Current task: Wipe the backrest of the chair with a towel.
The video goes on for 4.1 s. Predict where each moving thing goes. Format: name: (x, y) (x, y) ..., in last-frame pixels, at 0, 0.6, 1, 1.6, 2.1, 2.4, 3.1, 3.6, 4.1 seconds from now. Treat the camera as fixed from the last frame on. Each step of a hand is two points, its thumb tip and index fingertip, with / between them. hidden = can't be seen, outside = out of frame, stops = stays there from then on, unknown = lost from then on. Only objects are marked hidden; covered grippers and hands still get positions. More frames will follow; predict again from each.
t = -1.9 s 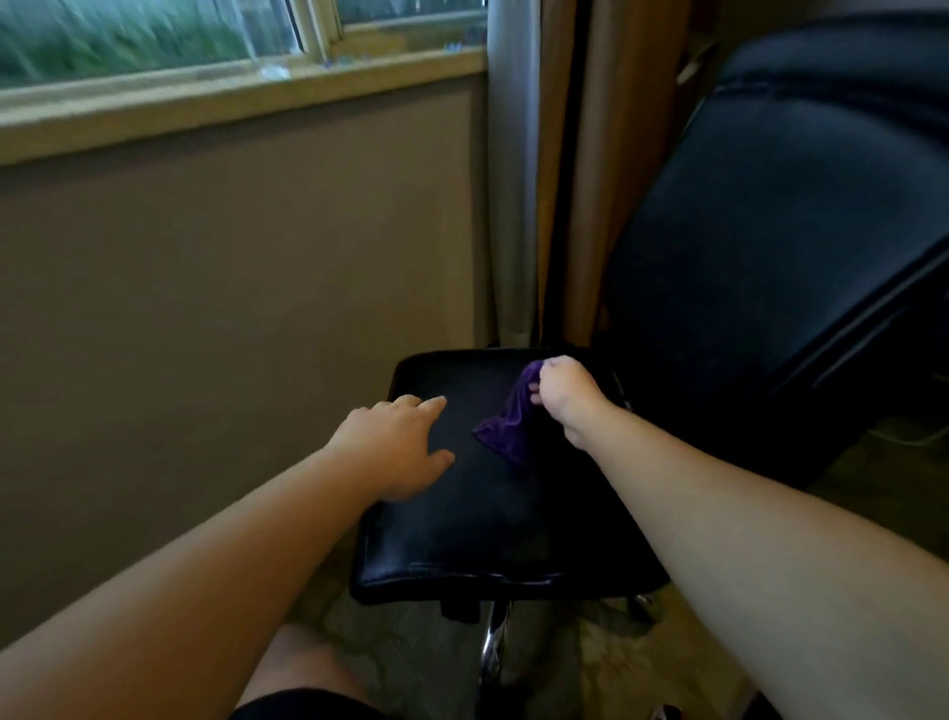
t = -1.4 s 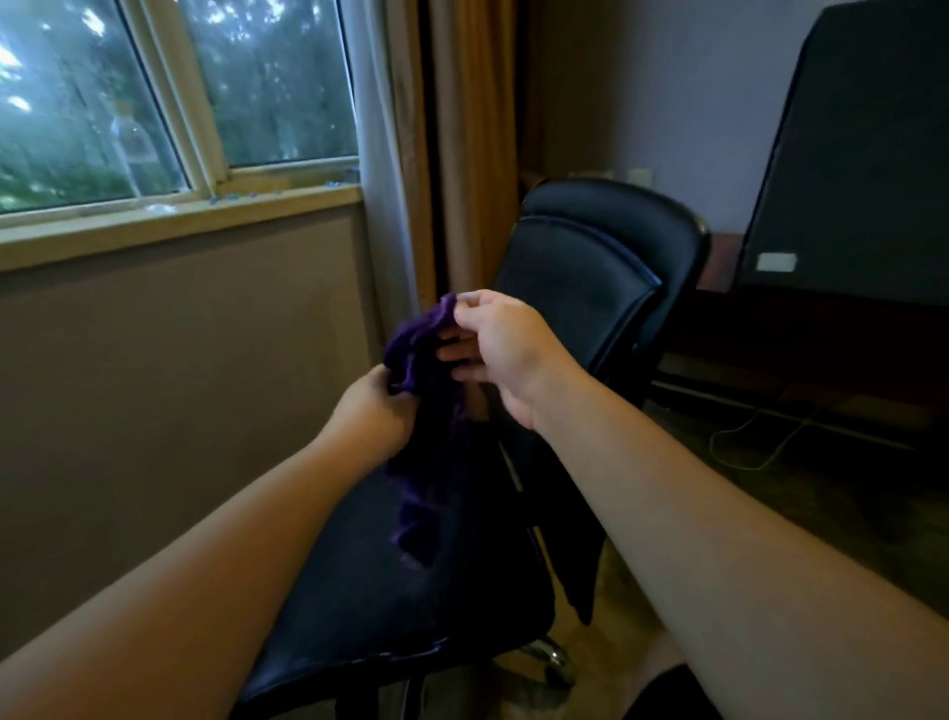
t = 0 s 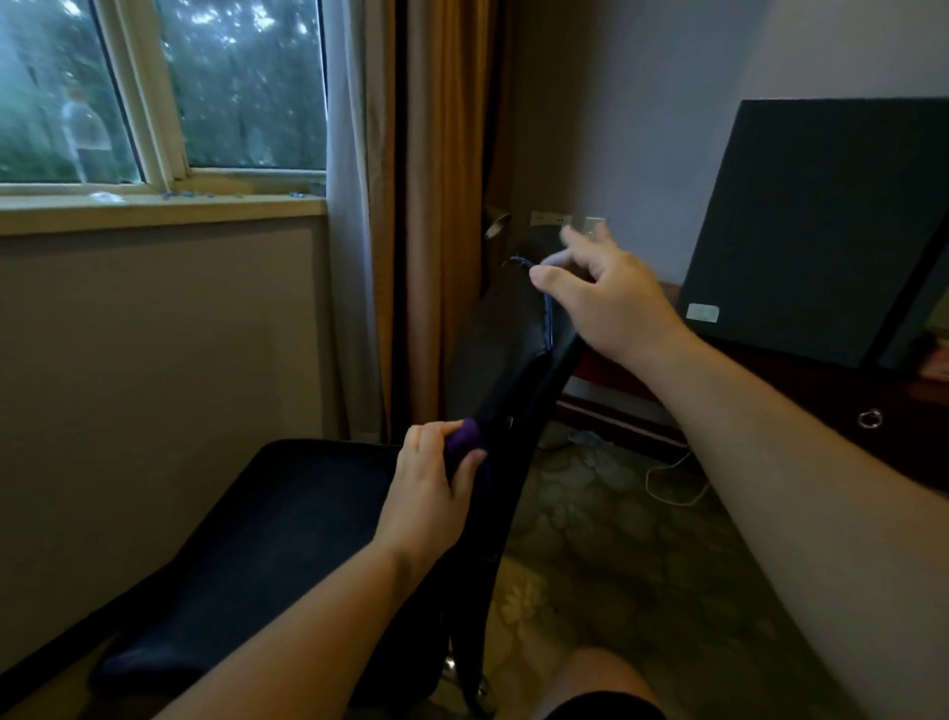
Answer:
purple towel: (464, 442) (464, 428) (461, 423) (454, 481) (441, 499) (437, 520) (415, 596) (410, 501) (424, 530)
black leather swivel chair: (452, 482) (482, 474) (406, 461) (425, 453) (432, 463) (424, 478) (420, 503) (452, 510) (447, 475)
left hand: (480, 450)/(469, 424) (478, 437)/(475, 414) (474, 438)/(459, 392) (468, 486)/(470, 453) (461, 518)/(456, 496) (457, 522)/(448, 508) (434, 599)/(427, 582) (428, 514)/(419, 490) (448, 531)/(425, 511)
right hand: (538, 266)/(535, 282) (533, 262)/(540, 317) (542, 260)/(540, 313) (549, 265)/(551, 315) (545, 265)/(541, 312) (546, 265)/(542, 315) (520, 296)/(532, 274) (481, 422)/(505, 393) (489, 424)/(512, 395)

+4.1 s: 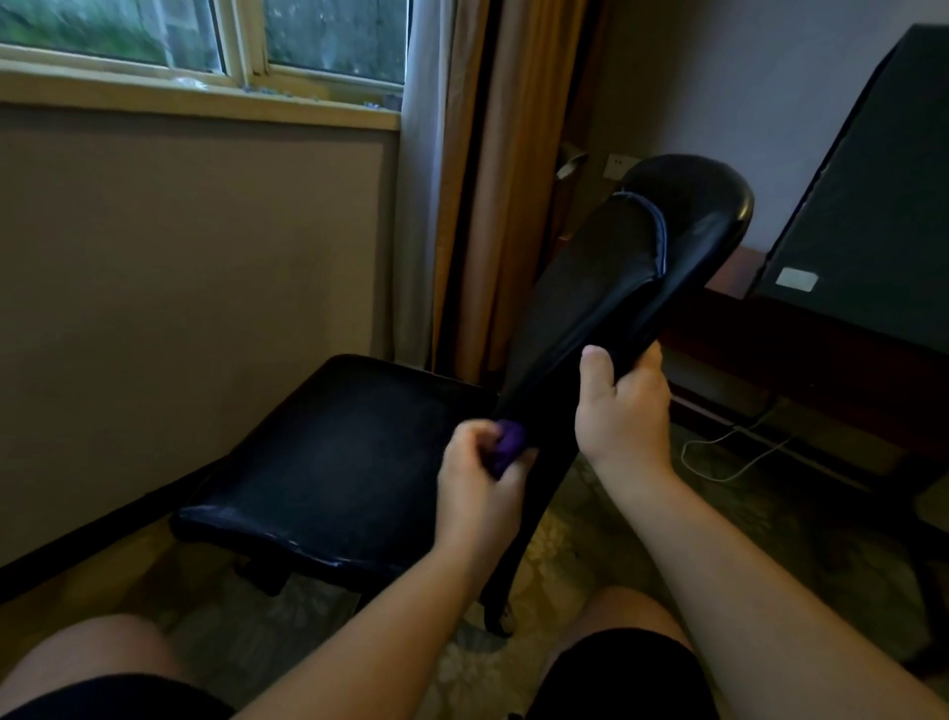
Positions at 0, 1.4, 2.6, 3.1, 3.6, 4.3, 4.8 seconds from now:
purple towel: (506, 445) (564, 378) (659, 277) (515, 438) (574, 338) (535, 410) (495, 519)
black leather swivel chair: (512, 405) (483, 397) (520, 476) (520, 404) (465, 405) (482, 408) (495, 447)
left hand: (530, 450)/(509, 427) (573, 401)/(577, 361) (646, 295)/(666, 246) (526, 471)/(536, 437) (580, 362)/(593, 327) (546, 415)/(547, 381) (508, 527)/(509, 502)
right hand: (595, 345)/(617, 322) (620, 379)/(591, 376) (612, 382)/(593, 385) (613, 381)/(593, 388) (607, 387)/(588, 385) (603, 390)/(588, 391) (609, 389)/(587, 396)

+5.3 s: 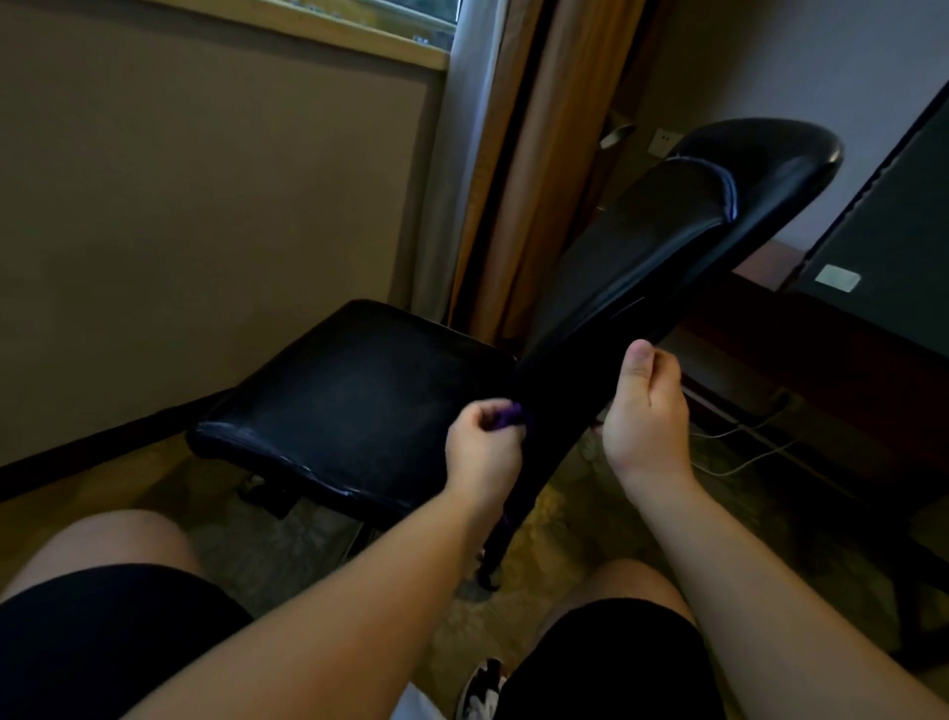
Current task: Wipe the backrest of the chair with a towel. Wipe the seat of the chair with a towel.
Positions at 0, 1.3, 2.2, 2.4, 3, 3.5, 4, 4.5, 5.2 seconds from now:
purple towel: (504, 419) (536, 444) (607, 339) (644, 306) (479, 510) (449, 463) (512, 460) (501, 473) (484, 395)
black leather swivel chair: (526, 390) (528, 401) (497, 386) (504, 382) (530, 392) (534, 396) (523, 404) stops
left hand: (519, 426)/(516, 402) (551, 458)/(550, 437) (618, 351)/(623, 310) (648, 320)/(659, 277) (476, 499)/(477, 473) (446, 453)/(443, 426) (502, 459)/(510, 439) (407, 436)/(401, 405) (390, 452)/(382, 419)
right hand: (644, 343)/(625, 353) (642, 350)/(627, 357) (647, 345)/(622, 352) (654, 345)/(630, 348) (679, 334)/(664, 331) (699, 323)/(682, 332) (511, 451)/(511, 444) (500, 480)/(513, 464) (469, 388)/(494, 387)

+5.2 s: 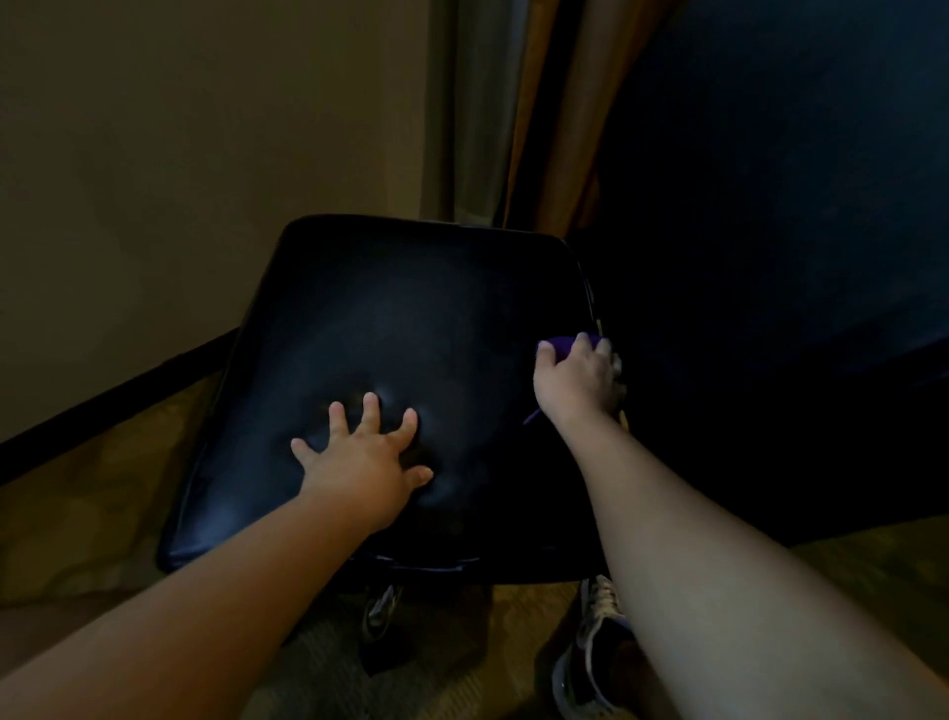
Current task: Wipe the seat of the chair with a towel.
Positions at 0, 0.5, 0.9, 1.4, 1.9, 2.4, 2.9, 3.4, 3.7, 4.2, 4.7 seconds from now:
purple towel: (568, 352) (593, 453) (566, 364) (598, 514) (551, 523) (567, 526) (463, 540) (612, 489) (381, 562) (560, 490) (403, 607)
black leather swivel chair: (615, 334) (615, 334) (615, 334) (615, 334) (615, 334) (618, 359) (619, 348) (608, 337) (590, 335) (584, 325) (572, 321)
left hand: (426, 463)/(412, 404) (426, 463)/(411, 402) (428, 463)/(413, 405) (429, 470)/(412, 409) (272, 451)/(281, 426) (213, 470)/(220, 509) (224, 481)/(228, 523) (274, 503)/(239, 538) (282, 526)/(239, 550) (283, 536)/(259, 567) (317, 568)/(309, 601)
right hand: (546, 343)/(583, 335) (569, 468)/(603, 436) (548, 367)/(577, 348) (574, 535)/(607, 492) (529, 561)/(547, 496) (520, 554)/(561, 500) (448, 591)/(443, 518) (581, 506)/(611, 471) (335, 649)/(336, 568) (534, 517)/(559, 474) (412, 679)/(381, 608)

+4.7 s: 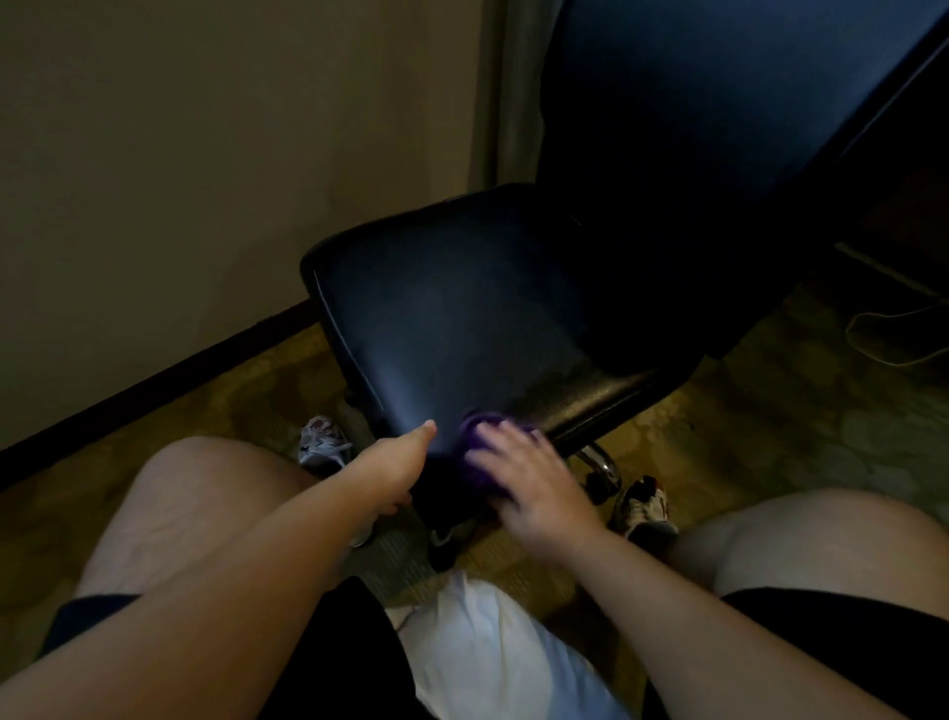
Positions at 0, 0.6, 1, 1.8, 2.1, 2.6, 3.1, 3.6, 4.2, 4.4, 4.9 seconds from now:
purple towel: (489, 447) (533, 464) (559, 455) (530, 436) (643, 404) (590, 388) (629, 405) (513, 422) (614, 421) (538, 450) (636, 423)
black leather swivel chair: (608, 267) (588, 258) (575, 251) (536, 244) (532, 238) (520, 241) (508, 240) (490, 239) (472, 232) (463, 237) (449, 244)
left hand: (428, 418)/(414, 457) (416, 459)/(414, 466) (425, 432)/(447, 385) (434, 435)/(458, 382) (423, 432)/(443, 377) (460, 447)/(468, 391) (391, 408)/(395, 363) (414, 431)/(420, 375) (443, 448)/(457, 403) (458, 454)/(479, 412) (440, 437)/(476, 401)
right hand: (498, 494)/(473, 447) (510, 527)/(504, 473) (559, 505)/(544, 468) (525, 498)/(498, 460) (640, 412)/(656, 387) (571, 418)/(579, 383) (624, 425)/(626, 392) (508, 480)/(495, 427) (590, 442)/(615, 409) (501, 500)/(522, 450) (619, 438)/(642, 411)

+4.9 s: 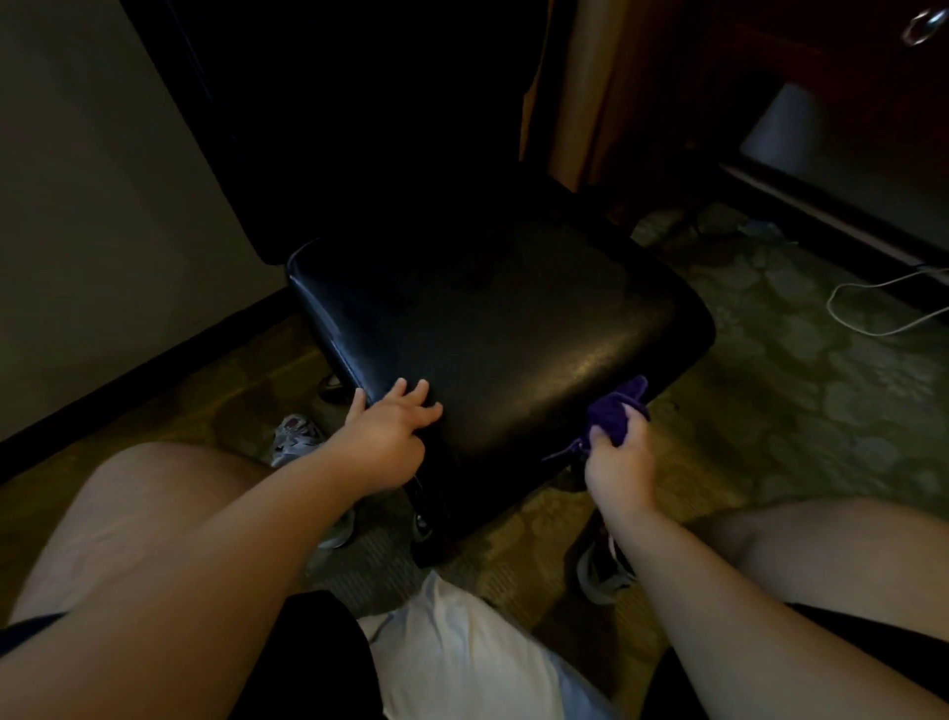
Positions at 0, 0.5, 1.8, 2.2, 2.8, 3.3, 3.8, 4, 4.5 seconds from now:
purple towel: (614, 413) (561, 456) (602, 413) (519, 394) (583, 394) (479, 391) (337, 377) (352, 385) (552, 410)
black leather swivel chair: (408, 230) (386, 229) (350, 250) (335, 266) (324, 264) (312, 272) (313, 258) (314, 261) (315, 268)
left hand: (406, 438)/(444, 397) (464, 448)/(492, 408) (398, 418)/(425, 370) (418, 434)/(445, 374) (312, 372)/(320, 361) (276, 391)/(229, 337) (265, 382)/(212, 332) (260, 365)/(205, 327) (266, 373)/(220, 340)
right hand: (596, 429)/(620, 399) (526, 480)/(558, 445) (592, 439)/(609, 401) (491, 438)/(498, 382) (570, 432)/(576, 388) (462, 435)/(456, 379) (321, 439)/(281, 385) (363, 443)/(313, 394) (557, 457)/(529, 403)

